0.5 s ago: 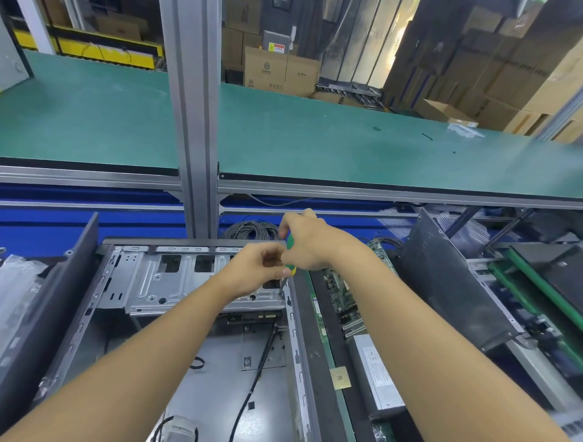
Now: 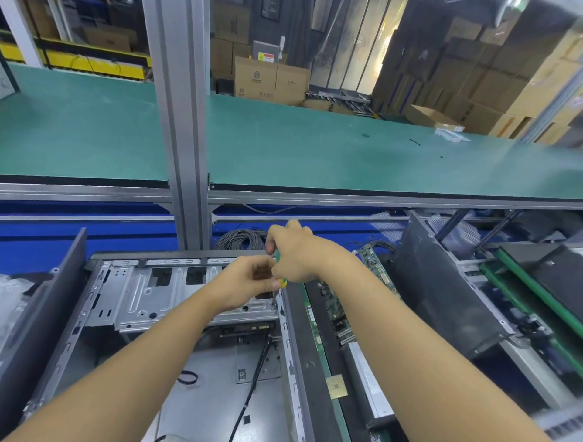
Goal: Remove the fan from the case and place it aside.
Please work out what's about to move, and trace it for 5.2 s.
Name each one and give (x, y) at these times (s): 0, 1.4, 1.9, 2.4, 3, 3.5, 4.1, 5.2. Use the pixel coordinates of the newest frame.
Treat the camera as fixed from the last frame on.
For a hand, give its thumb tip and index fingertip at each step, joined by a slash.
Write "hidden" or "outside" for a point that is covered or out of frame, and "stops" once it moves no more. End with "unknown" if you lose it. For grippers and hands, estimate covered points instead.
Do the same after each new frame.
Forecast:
green and yellow screwdriver: (280, 272) (280, 275) (280, 279) (281, 273) (279, 270) (283, 268) (306, 255) (429, 284)
left hand: (279, 285)/(282, 276) (290, 288)/(292, 272) (288, 292)/(291, 275) (283, 291)/(286, 273) (267, 291)/(272, 283) (272, 304)/(271, 304) (268, 296)/(270, 295) (376, 343)/(383, 352)
right hand: (277, 269)/(273, 251) (274, 245)/(288, 246) (276, 250)/(281, 243) (277, 255)/(274, 245) (274, 258)/(270, 245) (280, 245)/(277, 237) (314, 235)/(312, 224) (439, 260)/(453, 260)

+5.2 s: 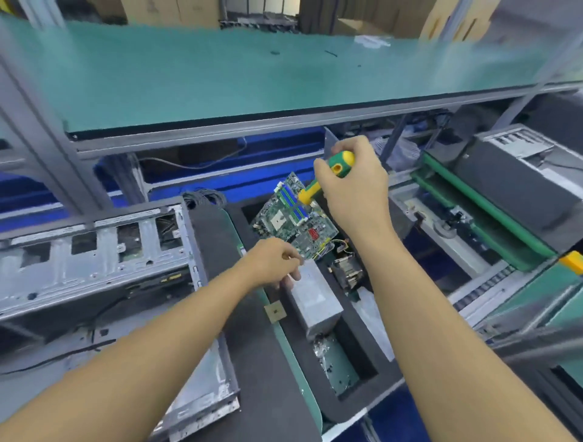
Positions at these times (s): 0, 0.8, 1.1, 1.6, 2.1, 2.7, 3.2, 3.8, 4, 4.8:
green and yellow screwdriver: (314, 187) (189, 237) (194, 246) (188, 251) (210, 244) (277, 244) (368, 251) (350, 258) (336, 262) (314, 262)
hard drive with green circuit board: (162, 283) (167, 280) (167, 280) (168, 293) (117, 358) (227, 259) (321, 268) (318, 283) (309, 286) (305, 286)
left hand: (293, 261)/(301, 268) (148, 284)/(154, 281) (150, 283)/(158, 279) (160, 301)/(159, 291) (78, 404)/(110, 353) (215, 296)/(211, 259) (316, 294)/(316, 277) (297, 284)/(291, 290) (299, 288)/(288, 284) (279, 283)/(280, 285)
right hand: (320, 158)/(332, 154) (189, 238)/(204, 241) (202, 252)/(206, 242) (189, 257)/(194, 242) (211, 255)/(224, 233) (266, 249)/(262, 243) (340, 270)/(352, 267) (335, 277)/(345, 272) (326, 277)/(336, 274) (314, 274)/(315, 274)

